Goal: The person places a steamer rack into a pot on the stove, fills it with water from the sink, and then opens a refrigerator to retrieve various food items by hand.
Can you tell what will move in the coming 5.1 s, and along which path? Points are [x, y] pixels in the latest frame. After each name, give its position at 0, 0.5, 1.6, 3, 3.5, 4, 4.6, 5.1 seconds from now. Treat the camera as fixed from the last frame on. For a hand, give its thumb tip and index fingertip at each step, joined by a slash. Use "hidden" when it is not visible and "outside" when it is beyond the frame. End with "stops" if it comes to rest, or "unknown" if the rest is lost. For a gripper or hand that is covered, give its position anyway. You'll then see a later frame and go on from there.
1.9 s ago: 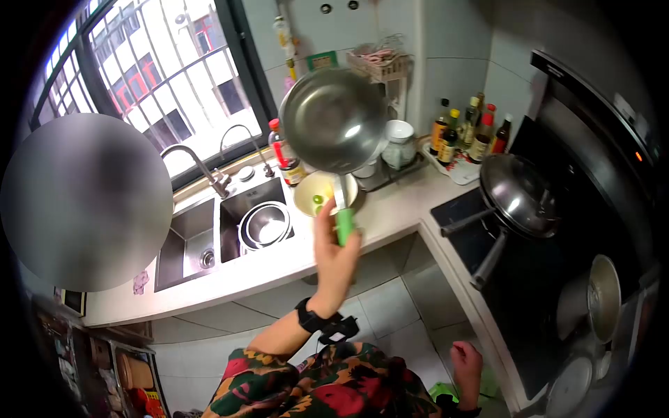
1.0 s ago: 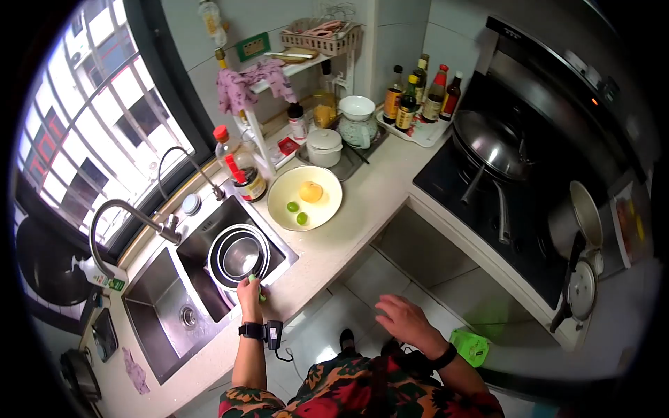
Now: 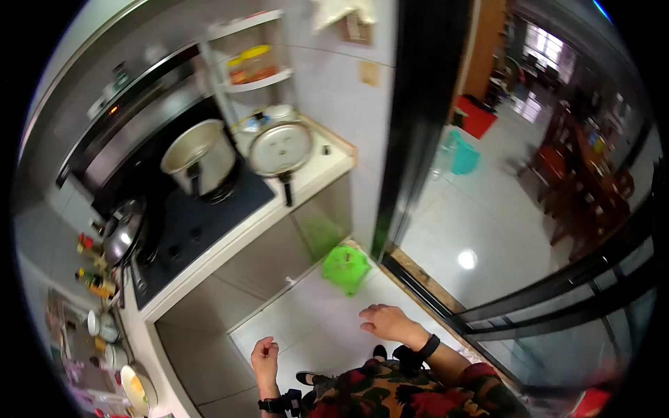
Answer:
left hand: [274, 345]/[271, 339] [400, 269]/[399, 261] [501, 123]/[497, 110] [508, 83]/[500, 75] [520, 80]/[514, 73] [509, 75]/[503, 70] [513, 66]/[509, 63] [504, 46]/[500, 42]
right hand: [365, 325]/[364, 316] [465, 268]/[464, 263] [544, 142]/[551, 136] [527, 91]/[531, 88] [532, 91]/[536, 90] [527, 83]/[527, 82] [537, 84]/[538, 82] [527, 76]/[527, 74]

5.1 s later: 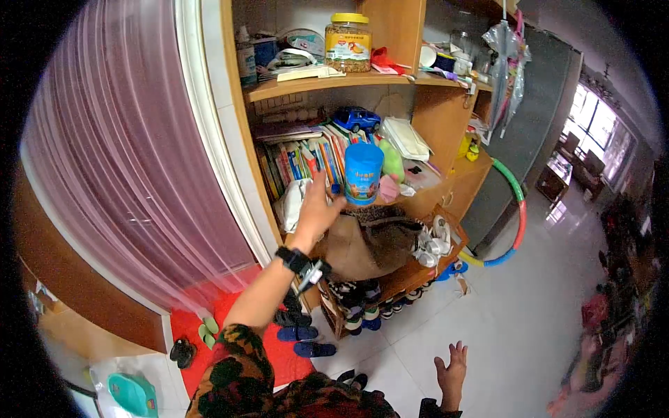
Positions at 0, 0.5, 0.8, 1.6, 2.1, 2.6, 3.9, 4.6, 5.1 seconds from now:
wide refrigerator door: hidden hidden hidden [554, 184] [554, 184] [554, 184] [554, 184] [554, 184] [554, 151]
left hand: [344, 200]/[324, 171] [326, 121]/[313, 115] [324, 116]/[320, 113] [434, 171]/[423, 155] [528, 241]/[526, 233] [572, 233]/[571, 230] [556, 160]/[549, 155] [553, 144]/[546, 144] [562, 154]/[553, 156]
right hand: [436, 361]/[452, 347] [463, 317]/[473, 306] [463, 302]/[474, 293] [507, 307]/[512, 301] [548, 314]/[552, 309] [579, 314]/[580, 314] [585, 233]/[585, 232] [582, 218]/[581, 217] [578, 213]/[575, 210]

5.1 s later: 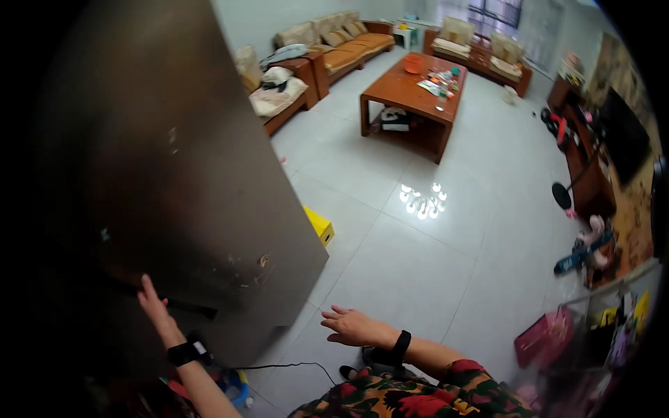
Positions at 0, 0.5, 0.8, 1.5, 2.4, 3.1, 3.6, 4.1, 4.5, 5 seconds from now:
wide refrigerator door: [214, 178] [190, 165] [335, 132] [365, 109] [352, 100] [286, 103] stops
narrow freezer door: [99, 340] [99, 340] [99, 340] [99, 340] [68, 305] hidden hidden hidden hidden hidden
left hand: [143, 274]/[145, 278] [284, 376]/[272, 346] [251, 380]/[249, 370] [206, 336]/[200, 330] [218, 321]/[214, 323] outside outside [149, 364]/[143, 365] [67, 285]/[58, 289] unknown
right hand: [335, 339]/[329, 323] [282, 343]/[274, 306] [387, 307]/[399, 275] [474, 194]/[482, 177] [459, 145]/[463, 139] [382, 207]/[386, 200] [252, 251]/[248, 245] [181, 257]/[174, 250] [141, 252]/[126, 235] [106, 238]/[92, 205]

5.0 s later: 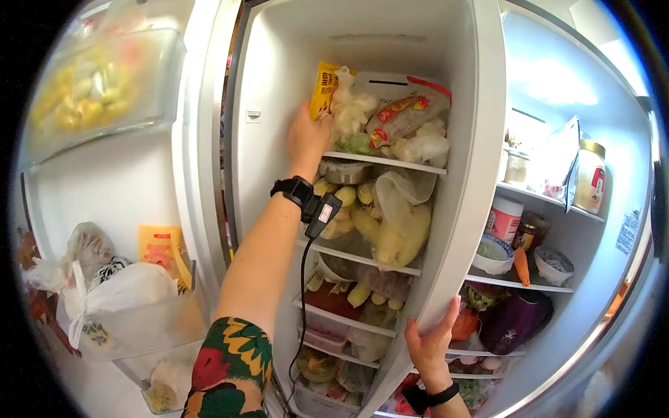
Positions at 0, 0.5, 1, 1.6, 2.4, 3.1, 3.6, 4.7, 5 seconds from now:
yellow sausage packet: [324, 90] [321, 81] [263, 109] [439, 398] outside [376, 412] outside outside outside
ear of corn in husk: [359, 295] [359, 295] [359, 295] [359, 295] [359, 295] [359, 295] [359, 295] [357, 293] [339, 303]
left hand: [327, 114]/[311, 100] [312, 101]/[307, 106] [245, 150]/[243, 145] outside outside [357, 403]/[360, 397] outside/[379, 409] [358, 304]/[350, 294] [340, 311]/[330, 304]
right hand: [415, 322]/[457, 297] [414, 325]/[457, 301] [415, 322]/[455, 298] [437, 382]/[390, 377] outside outside/[420, 406] outside/[378, 395] outside outside/[400, 417]

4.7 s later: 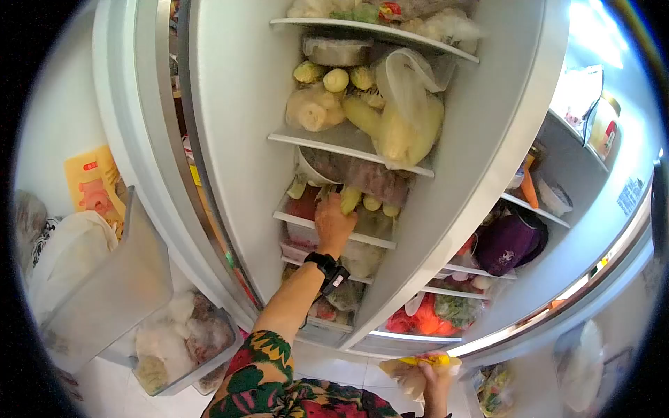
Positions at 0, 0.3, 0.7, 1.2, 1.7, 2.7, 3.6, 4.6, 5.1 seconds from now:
yellow sausage packet: [420, 369] [407, 361] [393, 360] [403, 365] [378, 346] [440, 355] [418, 347] [414, 352] [406, 355]
ear of corn in husk: [350, 199] [330, 212] [318, 226] [334, 218] [386, 311] [461, 326] [434, 318] [430, 323] [420, 325]
ear of corn in husk: [336, 80] [336, 80] [336, 80] [336, 80] [336, 80] [336, 80] [336, 80] [308, 86] [330, 77]
left hand: [351, 212]/[341, 200] [332, 221]/[319, 214] [318, 237]/[305, 230] [340, 225]/[325, 218] [365, 333]/[350, 308] [412, 132]/[382, 93] [404, 148]/[397, 107] [306, 84]/[288, 81] [340, 72]/[329, 49]
right hand: [421, 364]/[430, 354] [404, 357]/[411, 347] [382, 356]/[390, 343] [393, 360]/[404, 344] [376, 352]/[390, 314] [450, 342]/[455, 325] [421, 336]/[431, 317] [420, 337]/[427, 330] [410, 343]/[420, 326]

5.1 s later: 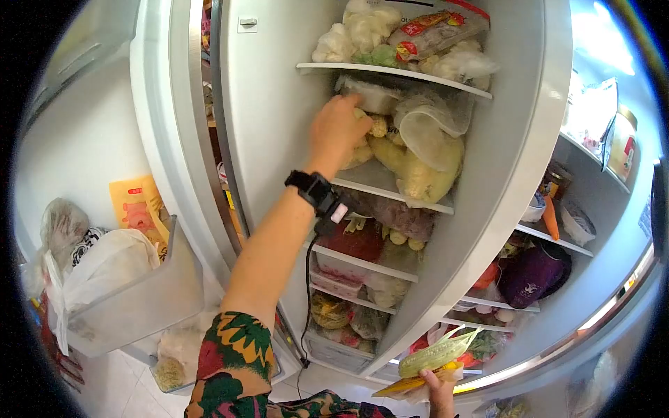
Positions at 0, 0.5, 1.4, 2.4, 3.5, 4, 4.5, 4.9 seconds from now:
yellow sausage packet: [418, 384] [420, 373] [390, 310] [351, 248] [391, 368] [389, 379] [401, 388] [417, 413]
ear of corn in husk: [435, 355] [434, 343] [402, 271] [371, 191] [397, 343] [396, 354] [405, 368] [436, 391]
ear of corn in husk: [355, 118] [343, 124] [356, 111] [331, 154] [390, 316] [389, 328] [398, 340] [436, 352]
plastic-wrapped metal dish: [370, 95] [370, 95] [370, 95] [370, 95] [347, 130] [343, 224] [361, 215] [347, 255]
left hand: [364, 114]/[353, 91] [346, 109]/[349, 107] [367, 117]/[362, 82] [328, 143]/[331, 133] [330, 125]/[323, 110] [329, 250]/[327, 242] [348, 243]/[349, 235] [327, 294]/[329, 286]
right hand: [423, 372]/[435, 356] [415, 362]/[430, 342] [388, 291]/[397, 269] [387, 193]/[368, 179] [392, 361]/[387, 336] [393, 373]/[389, 344] [400, 387]/[396, 360] [425, 413]/[435, 366]

